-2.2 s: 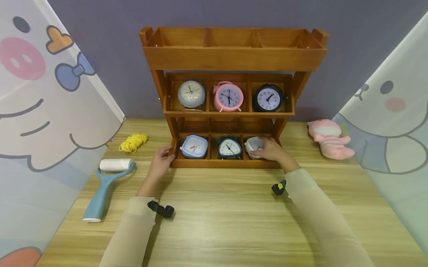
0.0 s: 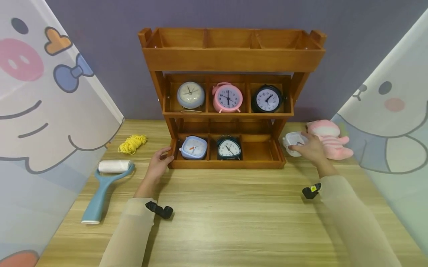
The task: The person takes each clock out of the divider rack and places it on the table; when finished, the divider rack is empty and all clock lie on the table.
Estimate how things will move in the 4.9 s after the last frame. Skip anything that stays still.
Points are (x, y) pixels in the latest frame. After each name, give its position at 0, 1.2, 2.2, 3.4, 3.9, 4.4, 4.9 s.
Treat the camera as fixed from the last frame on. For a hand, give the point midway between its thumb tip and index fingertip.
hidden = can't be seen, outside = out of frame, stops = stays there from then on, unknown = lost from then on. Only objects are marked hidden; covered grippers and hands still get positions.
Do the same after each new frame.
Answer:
right hand: (300, 140) (294, 134) (273, 146) (225, 149) (224, 150) (226, 148) (231, 144)

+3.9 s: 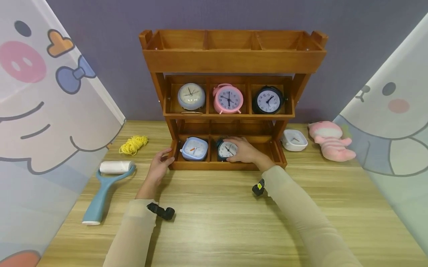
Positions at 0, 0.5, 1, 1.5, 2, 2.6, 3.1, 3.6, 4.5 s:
dark green alarm clock: (228, 150) (229, 148) (234, 145) (260, 151) (301, 154) (303, 164) stops
right hand: (225, 151) (227, 149) (232, 145) (260, 151) (304, 153) (306, 164) (305, 162) (304, 160) (251, 150)

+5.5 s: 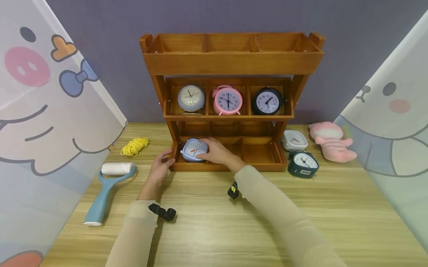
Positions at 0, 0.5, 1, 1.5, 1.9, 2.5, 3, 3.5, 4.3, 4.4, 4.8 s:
light blue square clock: (195, 151) (194, 150) (193, 150) (193, 148) (195, 148) (235, 161) (272, 176) (287, 183) stops
right hand: (195, 149) (192, 150) (191, 151) (191, 149) (195, 149) (234, 162) (275, 178) (290, 186) stops

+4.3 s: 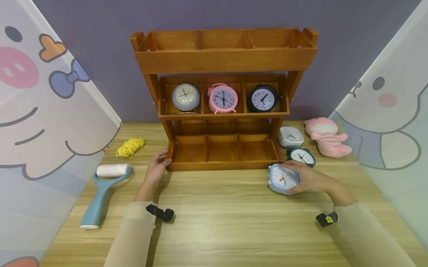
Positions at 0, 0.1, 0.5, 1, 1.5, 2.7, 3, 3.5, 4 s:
right hand: (286, 181) (286, 182) (286, 179) (278, 155) (272, 116) (262, 97) (262, 96) (264, 94) (270, 97)

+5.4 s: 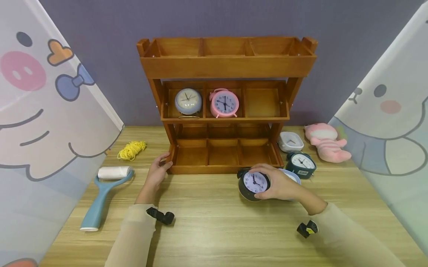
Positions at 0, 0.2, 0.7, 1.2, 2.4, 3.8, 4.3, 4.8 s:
black round alarm clock: (254, 184) (255, 186) (255, 189) (257, 189) (262, 192) stops
right hand: (252, 187) (253, 190) (252, 193) (254, 195) (233, 121) (220, 102) (220, 101) (225, 99)

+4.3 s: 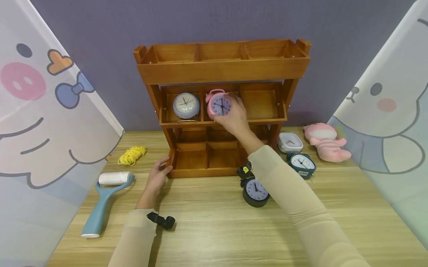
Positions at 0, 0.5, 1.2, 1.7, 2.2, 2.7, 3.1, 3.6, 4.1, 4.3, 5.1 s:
pink round alarm clock: (220, 105) (224, 103) (231, 126) (231, 154) (227, 180) (227, 190) stops
right hand: (217, 104) (221, 102) (228, 127) (228, 157) (223, 184) (222, 194) (223, 196) (224, 196) (224, 190) (220, 175) (191, 111)

